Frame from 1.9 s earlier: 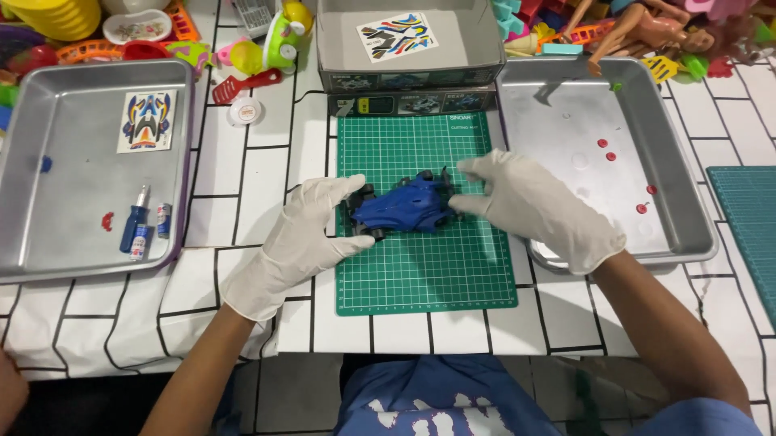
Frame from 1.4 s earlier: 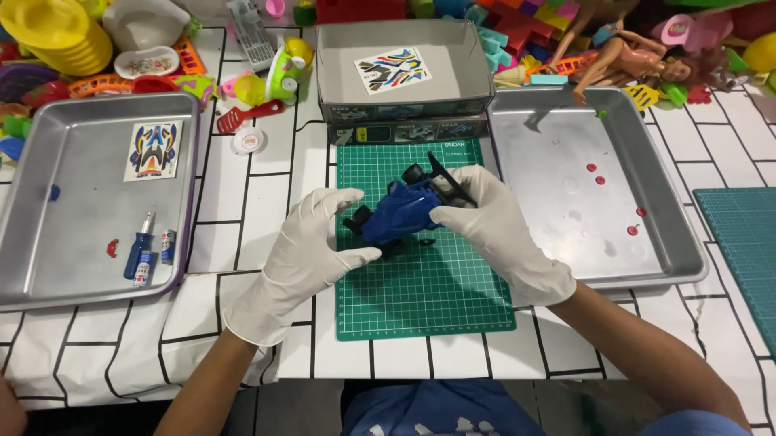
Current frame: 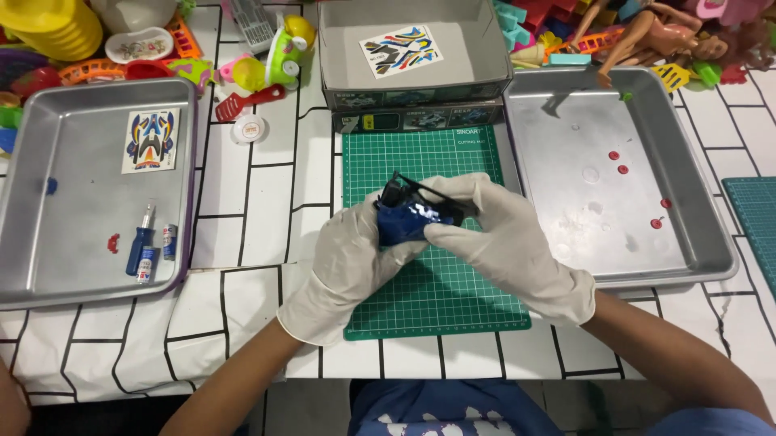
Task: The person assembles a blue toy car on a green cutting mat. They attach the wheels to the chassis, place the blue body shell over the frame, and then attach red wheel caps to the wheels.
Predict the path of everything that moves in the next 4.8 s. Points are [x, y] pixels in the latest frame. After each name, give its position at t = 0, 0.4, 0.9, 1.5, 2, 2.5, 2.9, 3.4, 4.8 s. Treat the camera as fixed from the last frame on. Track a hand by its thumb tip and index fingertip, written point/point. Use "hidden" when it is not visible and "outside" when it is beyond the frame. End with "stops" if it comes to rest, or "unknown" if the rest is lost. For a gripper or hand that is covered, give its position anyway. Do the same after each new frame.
blue toy car body shell: [404, 222] [410, 239] [386, 261] [393, 238] [394, 247] [372, 237] [428, 210] [422, 191] [403, 238]
black toy car chassis with wheels: [415, 206] [420, 227] [416, 254] [402, 218] [404, 222] [370, 220] [414, 202] [412, 179] [387, 240]
left hand: [425, 243]/[392, 192] [414, 230]/[402, 190] [421, 242]/[410, 210] [412, 247]/[390, 225] [422, 261]/[396, 234] [390, 246]/[363, 213] [418, 213]/[410, 180] [431, 250]/[398, 172] [410, 257]/[386, 239]
right hand: [423, 233]/[427, 185] [417, 241]/[421, 199] [431, 268]/[418, 235] [425, 227]/[433, 211] [425, 230]/[442, 234] [478, 289]/[453, 252] [397, 237]/[436, 186] [409, 223]/[436, 162] [404, 238]/[415, 195]

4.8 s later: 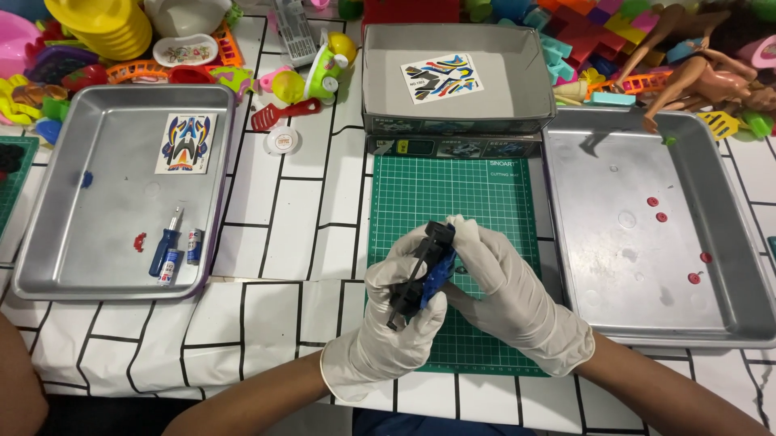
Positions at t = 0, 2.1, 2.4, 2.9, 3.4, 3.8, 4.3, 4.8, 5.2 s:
blue toy car body shell: [438, 274] [408, 263] [409, 247] [413, 248] [419, 228] [426, 241] [439, 287] [449, 273] [455, 280]
black toy car chassis with wheels: [421, 274] [402, 257] [404, 251] [409, 249] [417, 224] [420, 223] [436, 263] [442, 258] [451, 261]
small black plastic clip: hidden hidden hidden hidden hidden hidden hidden [483, 246] [473, 263]
left hand: [444, 295]/[421, 274] [439, 273]/[384, 238] [398, 251]/[383, 225] [424, 247]/[385, 199] [449, 248]/[409, 205] [447, 247]/[430, 225] [421, 249]/[426, 235] [413, 260]/[421, 264] [433, 252]/[445, 246]
right hand: [436, 271]/[459, 237] [445, 294]/[498, 207] [467, 258]/[451, 214] [447, 283]/[443, 259] [436, 261]/[446, 239] [441, 261]/[442, 236] [473, 263]/[466, 251] [490, 259]/[492, 245] [509, 248]/[485, 235]

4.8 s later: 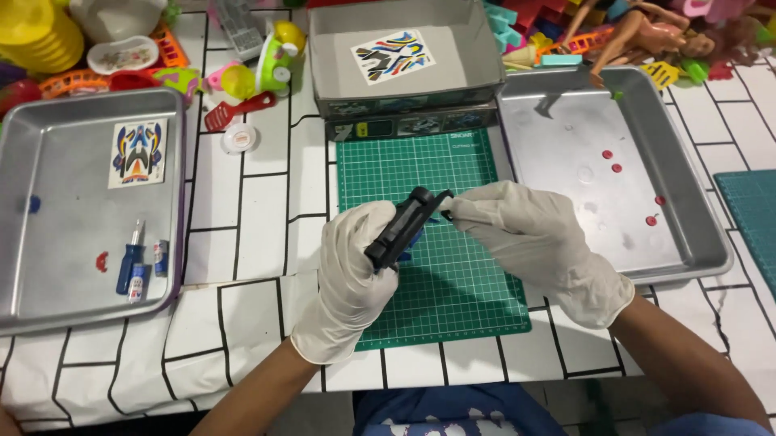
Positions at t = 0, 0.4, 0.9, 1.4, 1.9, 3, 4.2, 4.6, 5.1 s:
blue toy car body shell: [412, 242] [443, 246] [474, 261] [434, 252] [420, 303] hidden [452, 284] [479, 307] [430, 249]
black toy car chassis with wheels: [404, 229] [435, 228] [466, 235] [424, 233] [417, 285] [435, 271] [459, 258] [475, 288] [429, 248]
small black plastic clip: [446, 214] [432, 228] hidden hidden hidden hidden hidden hidden hidden
left hand: [376, 235]/[383, 236] [393, 223]/[404, 215] [403, 225]/[415, 224] [415, 244]/[395, 218] [407, 280]/[426, 269] [422, 292]/[397, 275] [430, 243]/[426, 209] [419, 234]/[417, 219] [421, 218]/[386, 178]
right hand: [455, 226]/[455, 213] [467, 210]/[441, 200] [442, 237]/[439, 237] [439, 236]/[438, 238] [431, 290]/[408, 233] [424, 286]/[417, 303] [441, 250]/[434, 222] [436, 259]/[437, 237] [446, 187]/[432, 150]

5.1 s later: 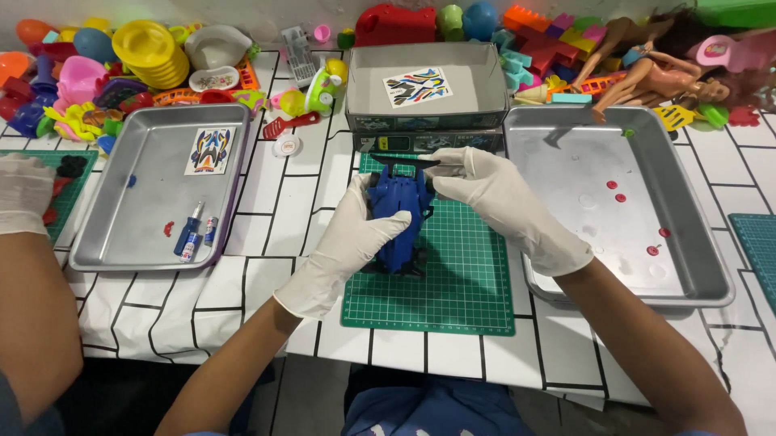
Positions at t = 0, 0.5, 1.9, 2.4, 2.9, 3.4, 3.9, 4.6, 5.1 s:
small red wheel cap: [620, 197] [620, 197] [620, 197] [616, 190] hidden hidden hidden [429, 188] [429, 189]
left hand: [415, 214]/[391, 180] [418, 215]/[401, 194] [415, 226]/[372, 182] [407, 227]/[380, 184] [388, 215]/[373, 182] [423, 223]/[403, 166] [418, 255]/[418, 181] [410, 265]/[415, 191] [409, 266]/[416, 195]
right hand: [433, 186]/[428, 157] [477, 165]/[466, 143] [620, 197]/[616, 200] [631, 193]/[625, 194] [617, 189]/[612, 178] [567, 157]/[572, 130] [437, 209]/[435, 184] [435, 208]/[434, 186] [435, 213]/[432, 200]

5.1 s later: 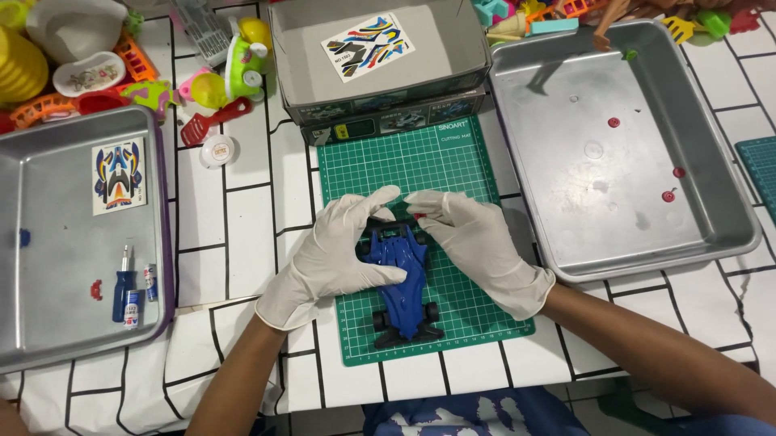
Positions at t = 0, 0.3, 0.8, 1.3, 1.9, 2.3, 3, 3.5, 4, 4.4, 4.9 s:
small red wheel cap: [418, 217] [418, 216] [409, 168] stops
small red wheel cap: [668, 196] [668, 196] [668, 196] hidden hidden hidden hidden hidden [439, 272] stops
left hand: [401, 283]/[391, 193] [401, 283]/[391, 193] [402, 283]/[391, 194] [394, 274]/[381, 190] [419, 333]/[381, 232] [416, 336]/[376, 230] [412, 299]/[395, 203] [412, 294]/[391, 198] stops
right hand: [420, 216]/[412, 197] [409, 219]/[411, 198] [455, 219]/[430, 193] [625, 194]/[610, 178] [669, 208]/[655, 198] [663, 196]/[669, 221] [678, 189]/[670, 201] [591, 198]/[587, 172] [442, 276]/[428, 247] [438, 276]/[425, 249] [440, 278]/[425, 254]

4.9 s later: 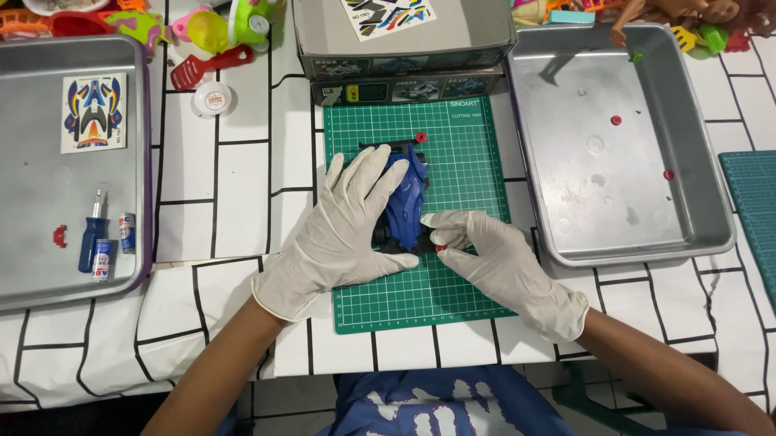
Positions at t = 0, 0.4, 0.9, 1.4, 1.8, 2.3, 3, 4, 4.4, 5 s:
left hand: [417, 267]/[404, 162] [417, 268]/[405, 161] [417, 267]/[405, 160] [416, 267]/[404, 162] [415, 267]/[405, 162] [417, 267]/[404, 162] [415, 267]/[404, 162] [425, 282]/[411, 187] [518, 353]/[505, 308] [503, 366]/[513, 383]
right hand: [443, 250]/[430, 225] [442, 252]/[431, 227] [442, 251]/[433, 225] [454, 244]/[471, 235] [447, 266]/[442, 242] [457, 244]/[470, 257] [451, 252]/[450, 221] outside/[570, 166] [697, 208]/[542, 63] [567, 111]/[505, 45]

